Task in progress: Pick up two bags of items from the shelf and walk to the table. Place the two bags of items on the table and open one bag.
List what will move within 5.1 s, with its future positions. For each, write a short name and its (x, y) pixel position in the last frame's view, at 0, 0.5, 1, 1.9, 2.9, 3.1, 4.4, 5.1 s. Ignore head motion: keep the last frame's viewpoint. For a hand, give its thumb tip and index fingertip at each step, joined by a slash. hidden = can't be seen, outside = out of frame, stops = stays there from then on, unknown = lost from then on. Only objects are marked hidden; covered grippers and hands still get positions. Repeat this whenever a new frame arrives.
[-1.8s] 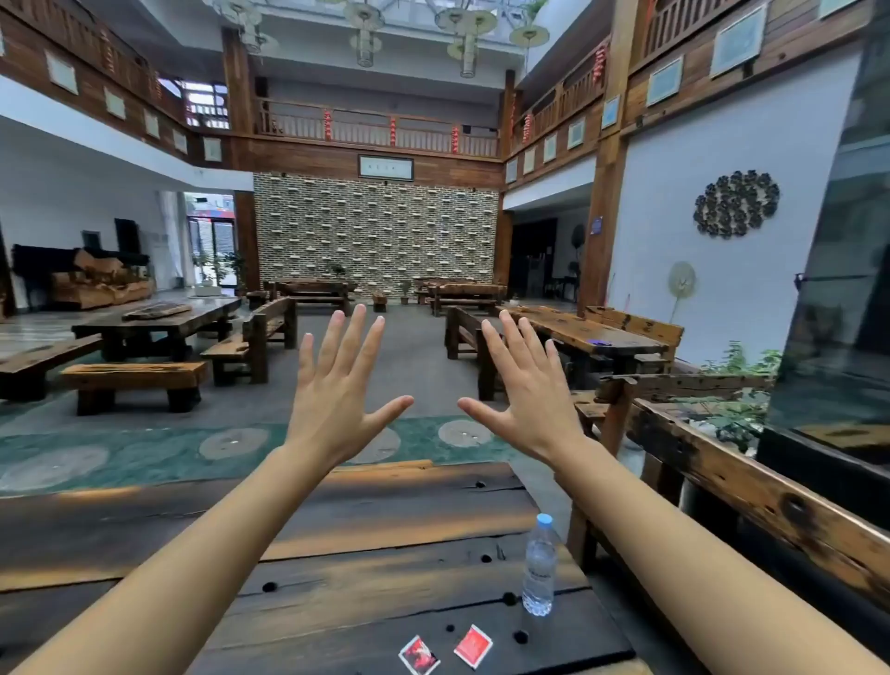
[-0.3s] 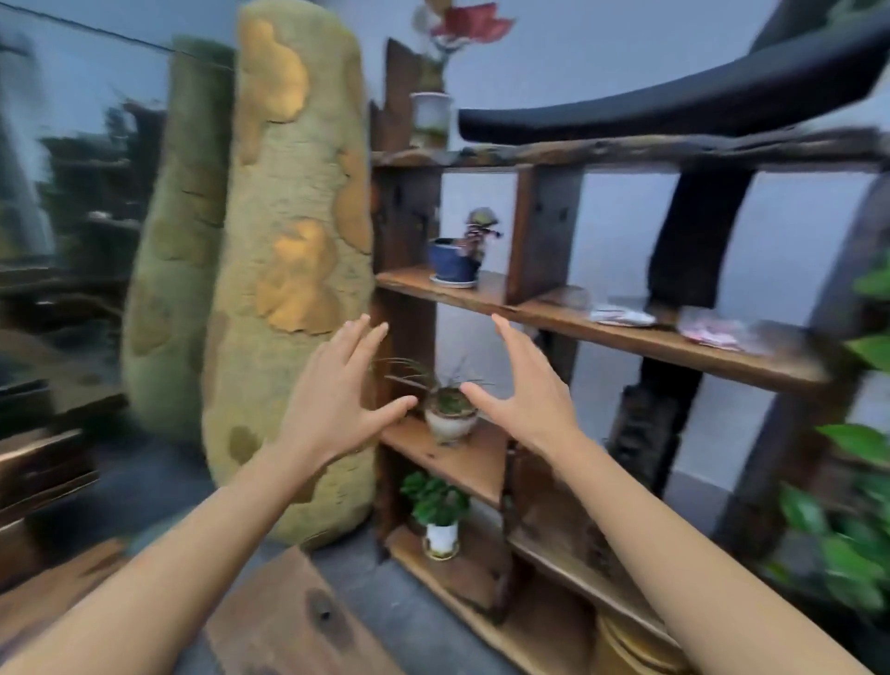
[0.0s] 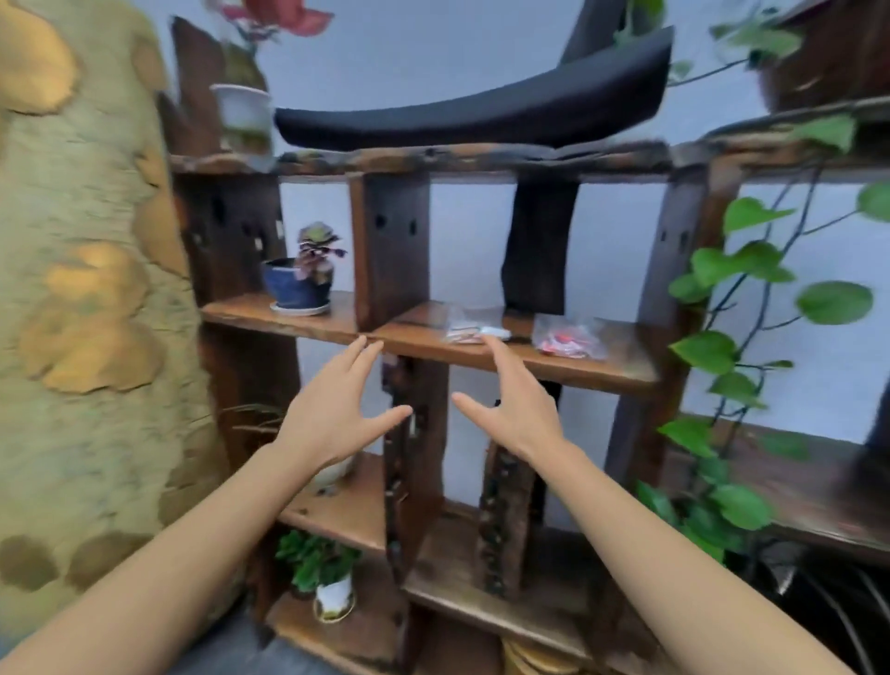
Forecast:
clear zip bag (for brown and white packets): (476, 326) (476, 326) (492, 321) (222, 402) hidden hidden hidden hidden
clear zip bag (for red packets): (567, 335) (567, 335) (549, 332) (327, 398) hidden hidden hidden hidden
bunch of brown and white packets: (476, 334) (476, 334) (493, 331) (228, 433) hidden hidden hidden hidden
bunch of red packets: (565, 342) (565, 342) (558, 343) (329, 426) hidden hidden hidden hidden
left hand: (408, 408)/(379, 341) (481, 315)/(438, 317) (490, 329)/(475, 311) (213, 449)/(205, 415) unknown
right hand: (454, 389)/(486, 330) (569, 324)/(595, 323) (545, 336)/(561, 329) (325, 416)/(326, 386) unknown

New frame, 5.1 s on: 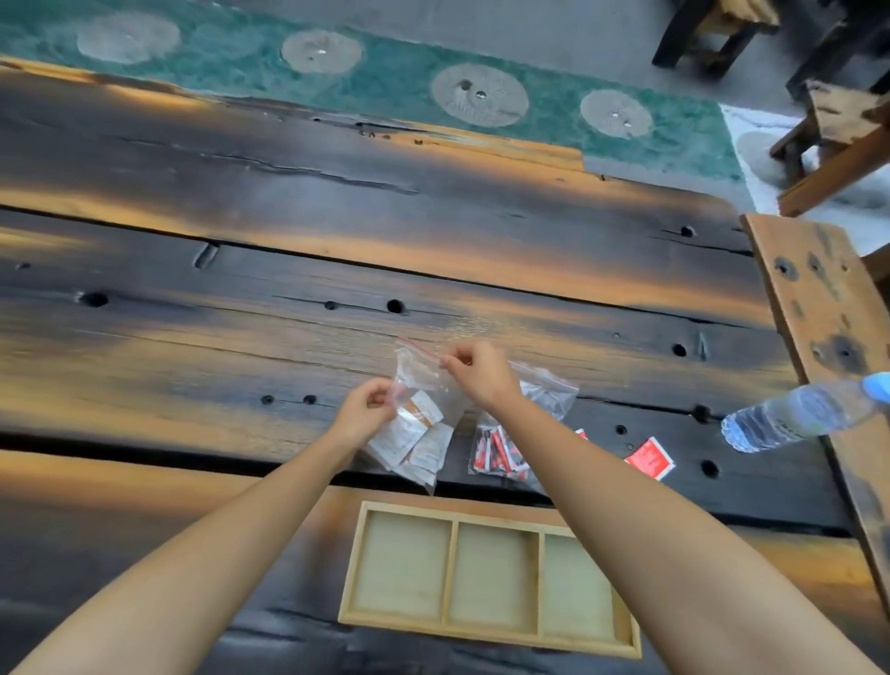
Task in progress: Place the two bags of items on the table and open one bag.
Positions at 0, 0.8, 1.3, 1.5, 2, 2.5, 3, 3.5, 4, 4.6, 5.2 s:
clear zip bag (for brown and white packets): (417, 415) (442, 448) (449, 423) (464, 411) (637, 467) (702, 586) (673, 666) (656, 633) (637, 604) (658, 600) (703, 592)
bunch of brown and white packets: (413, 437) (447, 463) (435, 441) (452, 434) (589, 513) (732, 659) outside (656, 649) (601, 593) (588, 594) (581, 585)
left hand: (395, 411)/(404, 391) (423, 405)/(431, 427) (417, 403)/(403, 433) (426, 373)/(423, 413) (657, 422)/(704, 484) (611, 530)/(664, 543) (667, 650)/outside (652, 623)/(685, 643) (639, 611)/(685, 628) (637, 606)/(659, 615) (691, 602)/(722, 625)
right hand: (444, 357)/(443, 372) (423, 420)/(437, 428) (498, 384)/(498, 388) (522, 365)/(525, 374) (582, 488)/(534, 483) outside/(751, 673) outside outside outside (788, 670)/(753, 664) (875, 641)/(823, 634)

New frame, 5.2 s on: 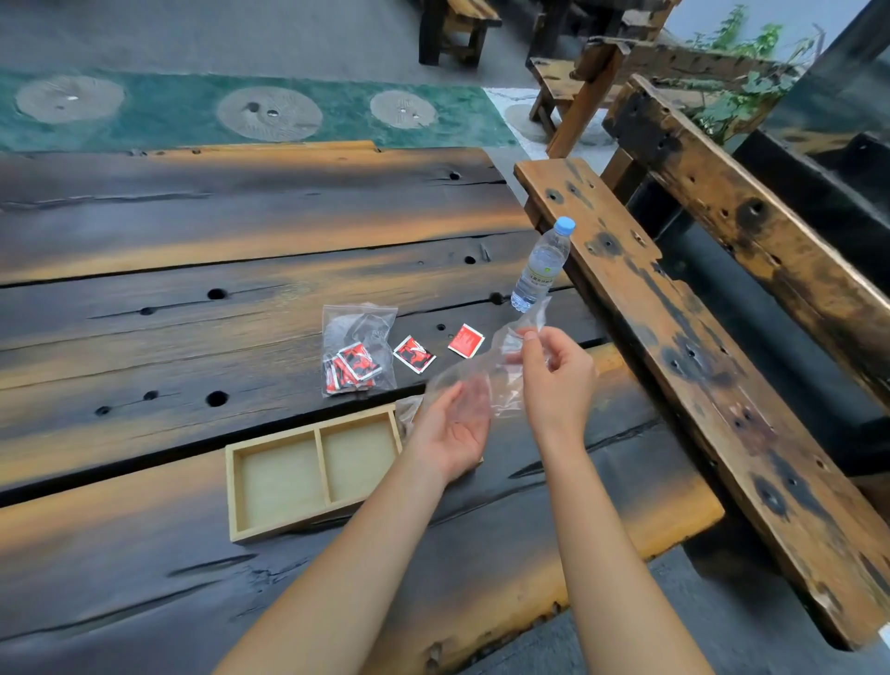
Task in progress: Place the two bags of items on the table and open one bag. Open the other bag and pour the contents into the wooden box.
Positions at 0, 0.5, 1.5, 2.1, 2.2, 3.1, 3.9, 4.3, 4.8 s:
clear zip bag (for brown and white packets): (480, 379) (393, 319) (191, 405) (180, 396) stops
clear zip bag (for red packets): (357, 349) (358, 348) (359, 345) (309, 312) (311, 315) (322, 368) (396, 372) (410, 362) (461, 371)
bunch of red packets: (352, 369) (352, 370) (353, 373) (318, 336) (326, 337) (319, 391) (385, 392) (401, 373) (464, 389)
left hand: (468, 383)/(483, 383) (354, 314)/(361, 297) (133, 394)/(128, 408) (272, 267)/(291, 312) (276, 259)/(293, 313) (349, 330)/(336, 344) (379, 321)/(379, 339) (375, 313)/(383, 325) (421, 296)/(419, 320)
right hand: (531, 333)/(513, 346) (457, 332)/(450, 341) (365, 370)/(387, 349) (347, 351)/(324, 337) (355, 352)/(333, 339) (369, 346)/(363, 355) (429, 336)/(423, 342) (459, 338)/(459, 353) (477, 384)/(444, 385)

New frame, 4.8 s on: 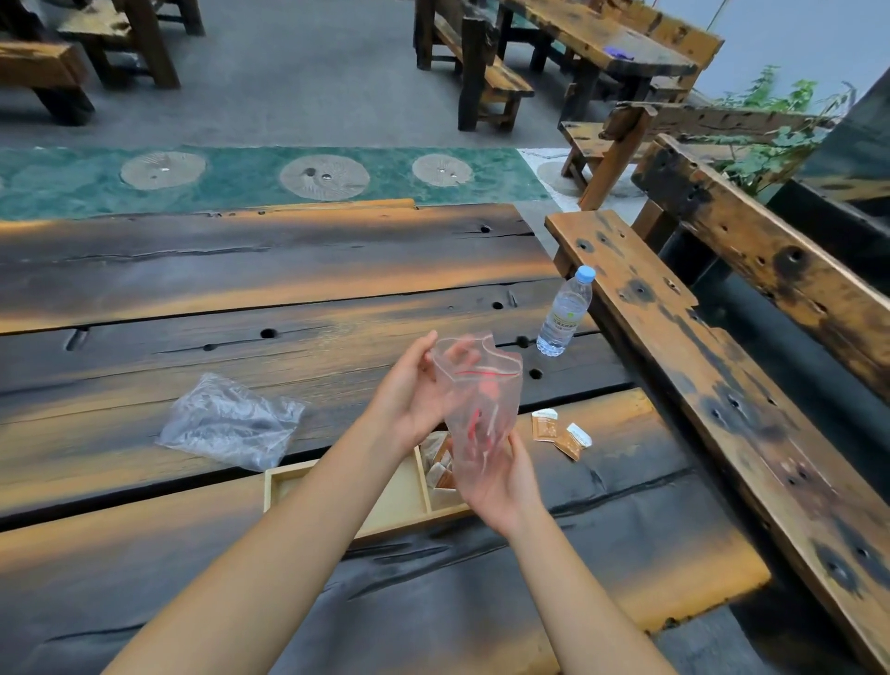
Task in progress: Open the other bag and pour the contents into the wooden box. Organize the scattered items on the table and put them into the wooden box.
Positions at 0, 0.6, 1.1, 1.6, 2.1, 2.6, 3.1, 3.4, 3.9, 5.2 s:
clear zip bag (for red packets): (478, 404) (451, 461) (446, 476) (436, 472) (429, 455) (431, 444) (426, 445) (427, 441) (400, 403) (239, 411)
bunch of red packets: (481, 422) (504, 458) (472, 471) (408, 486) (391, 480) (377, 487) (383, 485) stops
left hand: (442, 334)/(438, 355) (402, 450)/(441, 444) (420, 480)/(449, 455) (390, 482)/(434, 454) (405, 461)/(426, 446) (412, 454)/(439, 451) (423, 461)/(445, 460) (416, 458)/(443, 462) (368, 421)/(404, 410) (195, 390)/(145, 381)
right hand: (496, 418)/(464, 418) (508, 444)/(503, 443) (493, 453)/(494, 463) (477, 436)/(465, 438) (458, 411)/(456, 427) (449, 397)/(449, 413) (428, 397)/(435, 417) (424, 390)/(438, 414) (408, 339)/(412, 363) (370, 402)/(370, 395)

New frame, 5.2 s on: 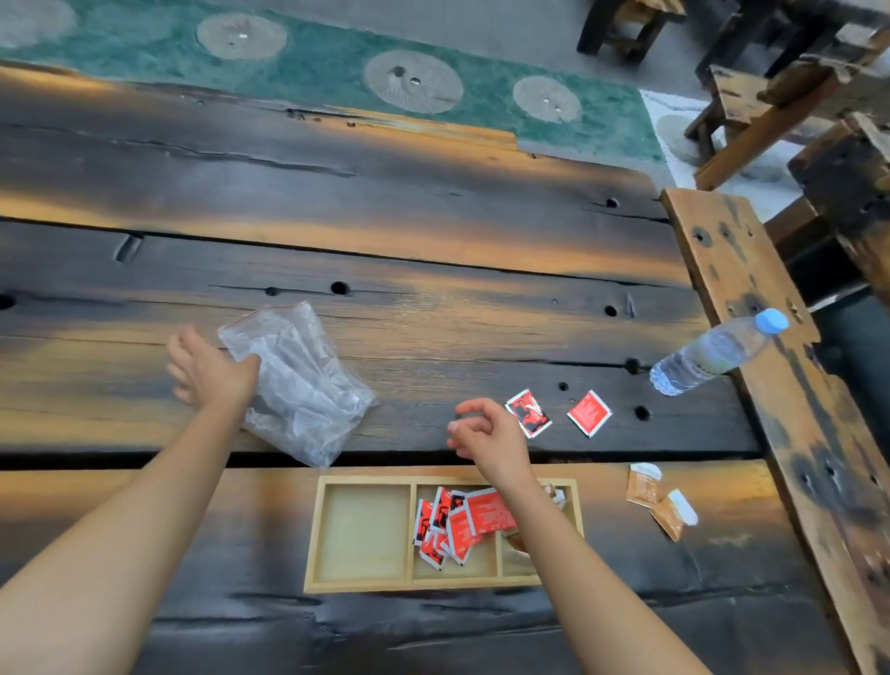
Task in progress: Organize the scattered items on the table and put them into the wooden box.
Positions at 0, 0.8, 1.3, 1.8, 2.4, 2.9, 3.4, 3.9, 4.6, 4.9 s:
red and black packet: (527, 412) (532, 425) (524, 410) (463, 481) (459, 524) hidden hidden hidden hidden hidden
red packet with white border: (590, 412) (585, 414) (584, 408) (503, 487) (473, 524) hidden hidden hidden hidden hidden
brown packet with white top: (644, 484) (644, 484) (644, 484) (644, 484) (644, 484) (644, 484) (644, 484) (641, 482) (615, 492) (546, 556)
brown packet with white top: (674, 515) (674, 515) (674, 515) (674, 515) (674, 515) (674, 515) (674, 515) (669, 509) (638, 509) (585, 535)
left hand: (253, 356)/(197, 332) (531, 410)/(550, 397) (528, 402)/(525, 393) (467, 481)/(466, 473) (454, 540)/(461, 523) (470, 488)/(466, 473) (623, 514)/(612, 492) (652, 491)/(638, 451) (620, 496)/(625, 496) (564, 541)/(547, 545)
right hand: (455, 426)/(456, 416) (595, 430)/(607, 401) (583, 407)/(585, 394) (504, 490)/(502, 484) (474, 536)/(465, 512) (506, 517)/(502, 503) (682, 557)/(684, 548) (664, 519)/(684, 491) (645, 515)/(648, 508) (594, 531)/(605, 539)

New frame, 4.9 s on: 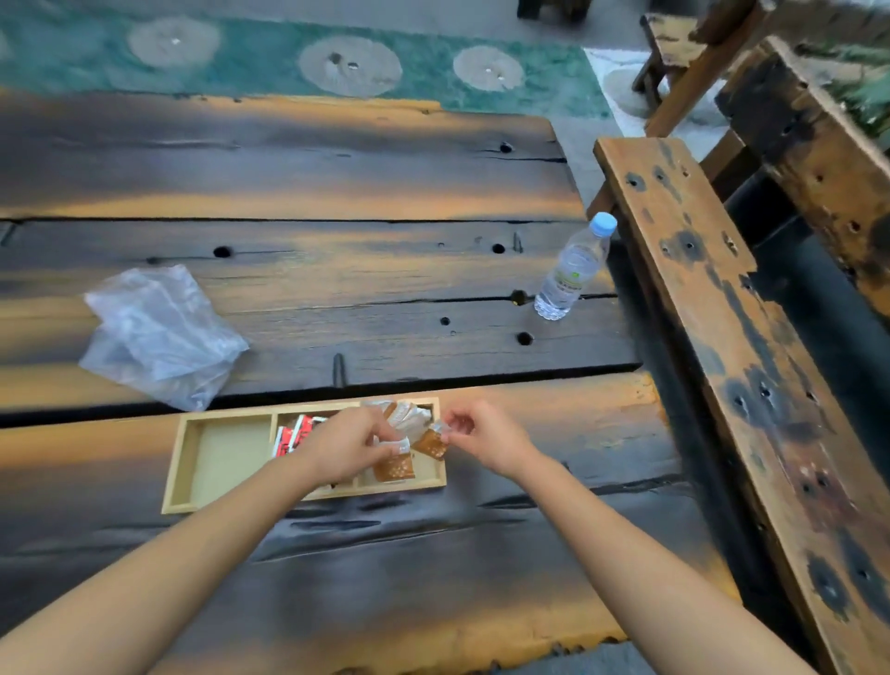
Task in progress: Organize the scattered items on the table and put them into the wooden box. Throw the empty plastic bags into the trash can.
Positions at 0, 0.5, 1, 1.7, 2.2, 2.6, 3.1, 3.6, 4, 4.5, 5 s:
clear zip bag (for brown and white packets): (161, 351) (161, 351) (161, 351) (154, 340) (167, 333) (111, 337) outside outside outside outside outside
clear zip bag (for red packets): (167, 331) (167, 331) (167, 331) (176, 317) (166, 302) (101, 322) outside outside outside outside outside
brown packet with white top: (432, 440) (416, 464) hidden hidden hidden hidden hidden hidden hidden hidden hidden
left hand: (405, 444)/(397, 452) (382, 450)/(371, 459) (349, 408)/(342, 409) (143, 349)/(137, 366) (169, 349)/(167, 326) (119, 335)/(132, 324) outside outside outside outside outside
right hand: (444, 437)/(446, 439) (425, 450)/(418, 450) (412, 448)/(413, 447) (198, 328)/(242, 312) (180, 359)/(170, 338) (114, 364)/(116, 365) outside outside outside outside outside

